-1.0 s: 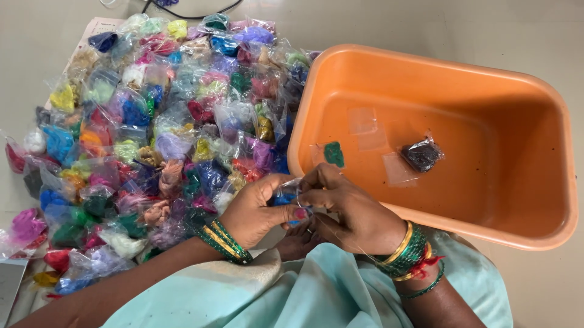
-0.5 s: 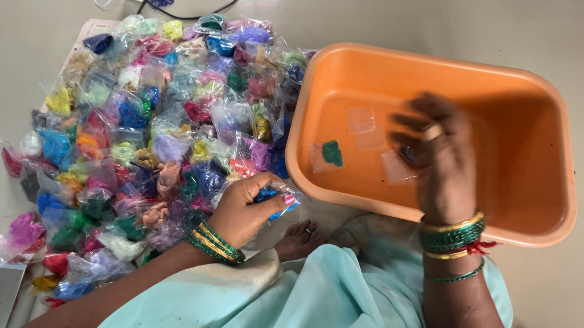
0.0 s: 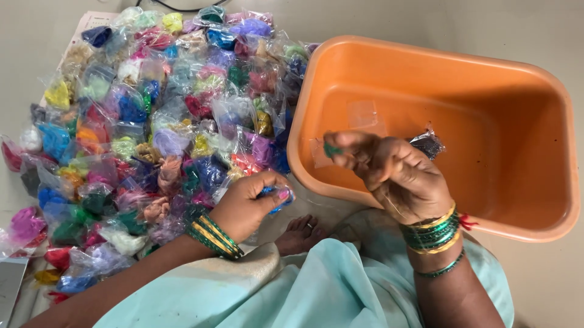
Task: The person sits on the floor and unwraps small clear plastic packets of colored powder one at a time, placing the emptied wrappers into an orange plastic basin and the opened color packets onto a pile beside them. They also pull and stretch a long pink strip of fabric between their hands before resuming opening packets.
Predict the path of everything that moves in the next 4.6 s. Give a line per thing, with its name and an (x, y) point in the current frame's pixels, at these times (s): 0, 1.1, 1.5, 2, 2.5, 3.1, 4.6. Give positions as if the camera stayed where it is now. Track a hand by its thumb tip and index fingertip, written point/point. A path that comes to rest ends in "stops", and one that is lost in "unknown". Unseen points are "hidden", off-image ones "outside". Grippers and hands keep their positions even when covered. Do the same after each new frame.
clear packet with bright blue contents: (276, 197) (297, 191) outside outside hidden hidden hidden
clear packet with dark gray contents: (425, 146) (425, 146) (425, 146) (425, 146) (425, 146) (417, 143) (330, 168)
left hand: (283, 196)/(288, 193) (300, 183)/(293, 180) outside outside (122, 260)/(119, 248) (331, 247)/(344, 235) (315, 171)/(313, 158)
right hand: (360, 174)/(354, 186) (318, 185)/(319, 183) (348, 158)/(348, 152) (356, 154)/(354, 150) (352, 160)/(350, 155) (411, 143)/(421, 125) (368, 172)/(366, 166)

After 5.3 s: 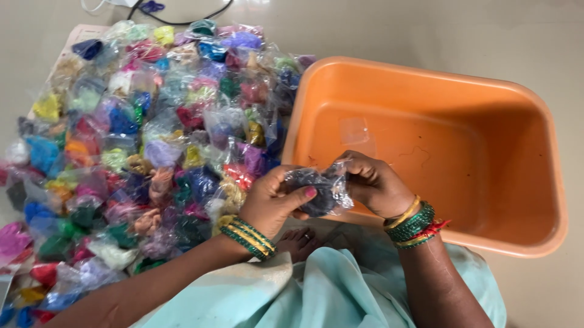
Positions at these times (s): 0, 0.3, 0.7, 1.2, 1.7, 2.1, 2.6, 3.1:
clear packet with dark gray contents: (319, 190) (316, 188) (315, 193) (317, 194) (314, 202) (311, 207) (312, 224) (201, 223)
left hand: (308, 187)/(308, 171) (304, 182)/(304, 174) (309, 194)/(305, 190) (304, 195)/(294, 194) (313, 204)/(307, 185) (300, 186)/(305, 180) (311, 199)/(296, 197) (193, 209)/(193, 204)
right hand: (342, 191)/(332, 176) (342, 193)/(329, 180) (345, 195)/(331, 183) (366, 205)/(354, 197) (331, 200)/(333, 194) (329, 186)/(326, 149) (343, 206)/(322, 201) (333, 185)/(327, 178)

